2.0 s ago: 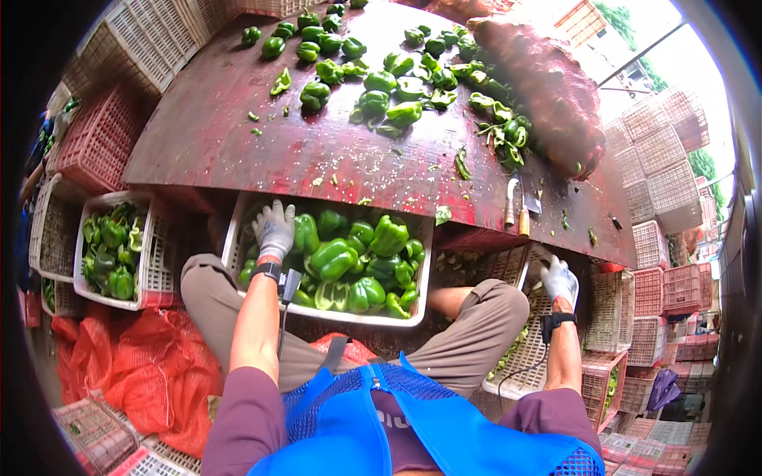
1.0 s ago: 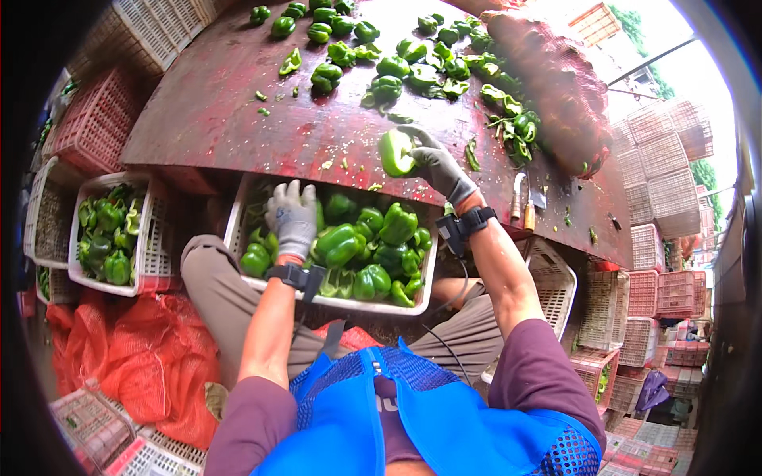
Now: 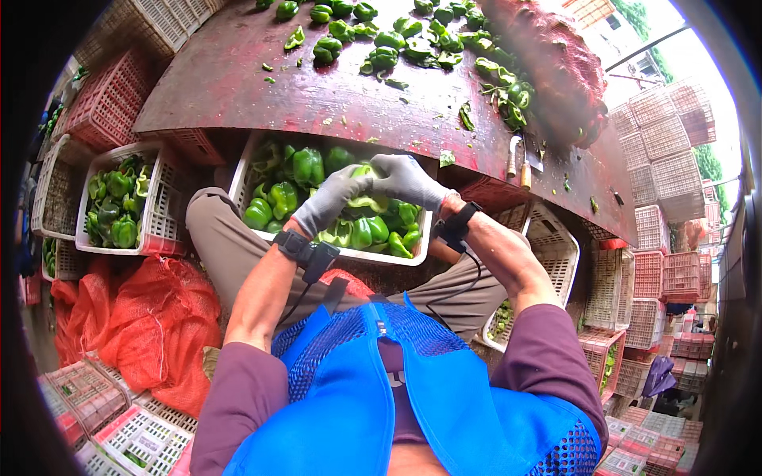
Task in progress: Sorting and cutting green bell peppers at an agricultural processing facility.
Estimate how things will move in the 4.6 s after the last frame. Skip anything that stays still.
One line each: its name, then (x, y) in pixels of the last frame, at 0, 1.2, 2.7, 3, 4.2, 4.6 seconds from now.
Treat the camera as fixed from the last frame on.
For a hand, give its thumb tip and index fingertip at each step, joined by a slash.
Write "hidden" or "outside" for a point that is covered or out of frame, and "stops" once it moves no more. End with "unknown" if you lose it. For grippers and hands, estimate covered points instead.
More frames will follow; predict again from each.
large green bell pepper: (389, 42) (389, 42) (399, 48) (349, 105) (348, 149) (318, 163)
left hand: (370, 175)/(374, 175) (298, 187)/(309, 172) (292, 171)/(278, 162) (294, 98)/(315, 100) (294, 156)/(304, 153) (303, 154)/(301, 139)
right hand: (364, 183)/(370, 173) (549, 228)/(558, 231) (398, 26)/(391, 24) (366, 78)/(340, 63) (339, 145)/(344, 121) (323, 179)/(336, 145)

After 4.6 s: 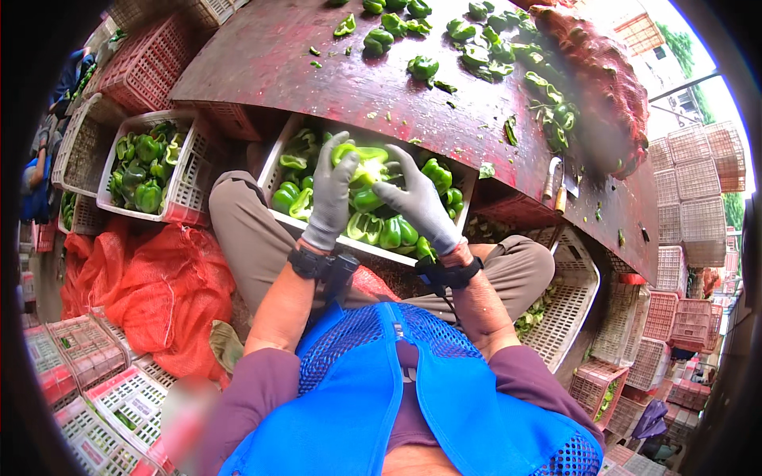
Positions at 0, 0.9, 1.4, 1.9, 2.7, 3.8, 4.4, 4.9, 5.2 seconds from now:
large green bell pepper: (361, 163) (395, 182) (389, 186) (324, 194) hidden hidden hidden hidden hidden
dark green bell pepper: (421, 68) (421, 68) (421, 68) (421, 68) (428, 57) (368, 174) (357, 168) (348, 163) (343, 161)
left hand: (350, 156)/(349, 138) (388, 192)/(392, 153) (371, 170)/(379, 153) (314, 191)/(307, 165) (325, 157)/(313, 135) (348, 148)/(365, 147) (328, 158)/(351, 166) (325, 160)/(334, 167) (310, 154)/(330, 151)
right hand: (368, 185)/(385, 150) (391, 185)/(385, 181) (391, 207)/(399, 203) (565, 224)/(576, 224) (412, 47)/(427, 40) (367, 139)/(359, 129) (336, 157)/(334, 157) (352, 127)/(343, 142) (363, 133)/(362, 141)

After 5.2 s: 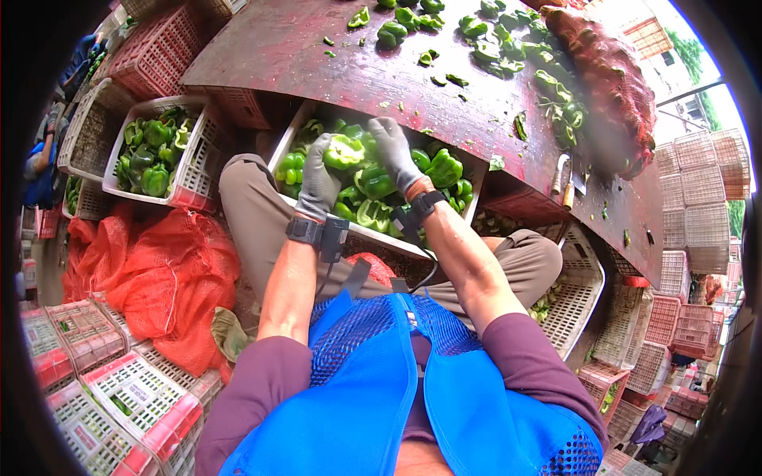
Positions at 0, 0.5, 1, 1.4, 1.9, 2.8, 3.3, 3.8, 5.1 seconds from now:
split green bell pepper: (486, 51) (486, 51) (486, 51) (486, 51) (486, 51) (454, 48) (436, 48) (378, 121) (386, 162)
left hand: (313, 139)/(333, 136) (355, 153)/(355, 146) (339, 154)/(338, 149) (332, 149)/(314, 132) (332, 137)/(314, 118) (335, 135)/(317, 116) (338, 134)/(320, 115) (379, 104)/(383, 96) (389, 157)/(387, 157)
right hand: (365, 120)/(363, 129) (349, 159)/(343, 167) (356, 196)/(368, 191) (545, 184)/(553, 179) (403, 41)/(411, 33) (457, 30)/(465, 28) (443, 40)/(450, 28) (378, 120)/(376, 78) (432, 143)/(426, 145)

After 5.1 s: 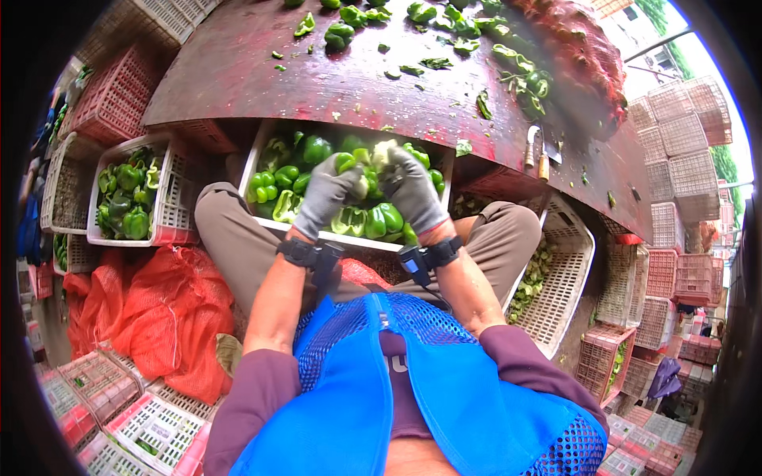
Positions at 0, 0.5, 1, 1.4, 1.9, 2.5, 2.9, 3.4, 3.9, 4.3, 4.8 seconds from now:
split green bell pepper: (351, 167) (312, 151) hidden hidden hidden hidden hidden hidden hidden hidden hidden
green bell pepper half: hidden hidden hidden hidden hidden hidden (537, 66) (538, 70) (439, 97) stops
blocky green bell pepper: hidden hidden hidden hidden hidden (544, 68) (544, 68) (544, 68) (543, 72) (542, 75) (462, 68)
green pepper scraps: (412, 70) (412, 70) (396, 57) (424, 85) (468, 136) (524, 222) hidden hidden hidden hidden hidden
left hand: (350, 165)/(348, 165) (320, 157)/(297, 135) (317, 150)/(297, 126) (316, 150)/(296, 127) (323, 154)/(303, 131) stops
right hand: (391, 144)/(385, 147) (532, 166)/(542, 148) (367, 40)/(373, 26) (407, 47)/(406, 39) (475, 92)/(478, 86) (546, 166)/(549, 159) (534, 64)/(553, 69) (534, 75)/(546, 70) (510, 54)/(523, 52) (536, 68)/(539, 70) (476, 63)/(480, 49)

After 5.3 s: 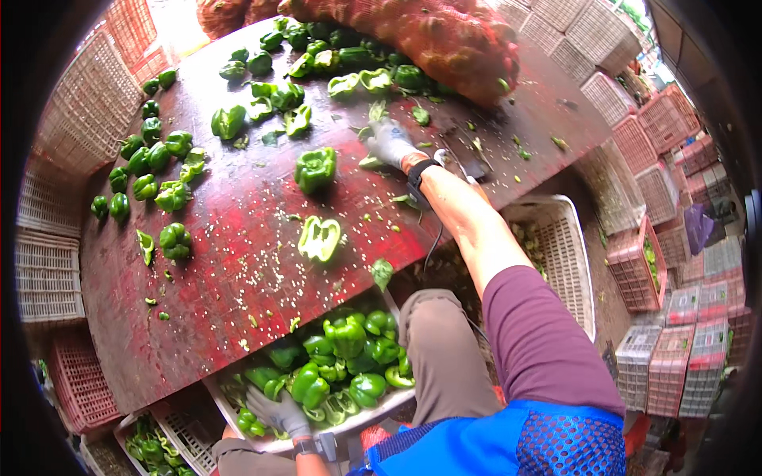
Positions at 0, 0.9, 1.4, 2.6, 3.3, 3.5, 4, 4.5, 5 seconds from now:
blocky green bell pepper: (316, 170) (316, 170) (303, 192) outside (299, 474) (290, 470) (286, 435) (280, 431) (243, 432)
left hand: (274, 389)/(244, 383) (276, 399)/(245, 397) (271, 407)/(234, 406) outside outside outside (266, 466)/(275, 452) (275, 465)/(276, 451) (252, 453)/(239, 451)
right hand: (365, 139)/(367, 125) (430, 223)/(420, 186) (285, 243)/(274, 206) outside outside outside outside/(280, 474) (283, 468)/(271, 456) (256, 440)/(250, 431)

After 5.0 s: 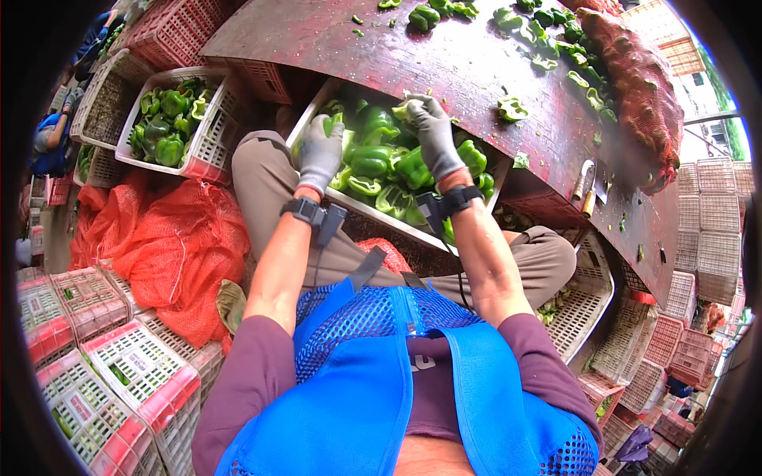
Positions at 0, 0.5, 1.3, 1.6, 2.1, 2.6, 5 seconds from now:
left hand: (346, 125)/(330, 117) (384, 172)/(379, 141) (371, 142)/(394, 133) (415, 154)/(411, 139) (392, 150)/(382, 108) (413, 157)/(417, 126) (419, 134)/(413, 98)
right hand: (407, 103)/(405, 99) (425, 132)/(418, 125) (392, 167)/(394, 140) (405, 176)/(413, 166) (602, 226)/(610, 220) (533, 122)/(539, 108) (610, 258)/(612, 255)

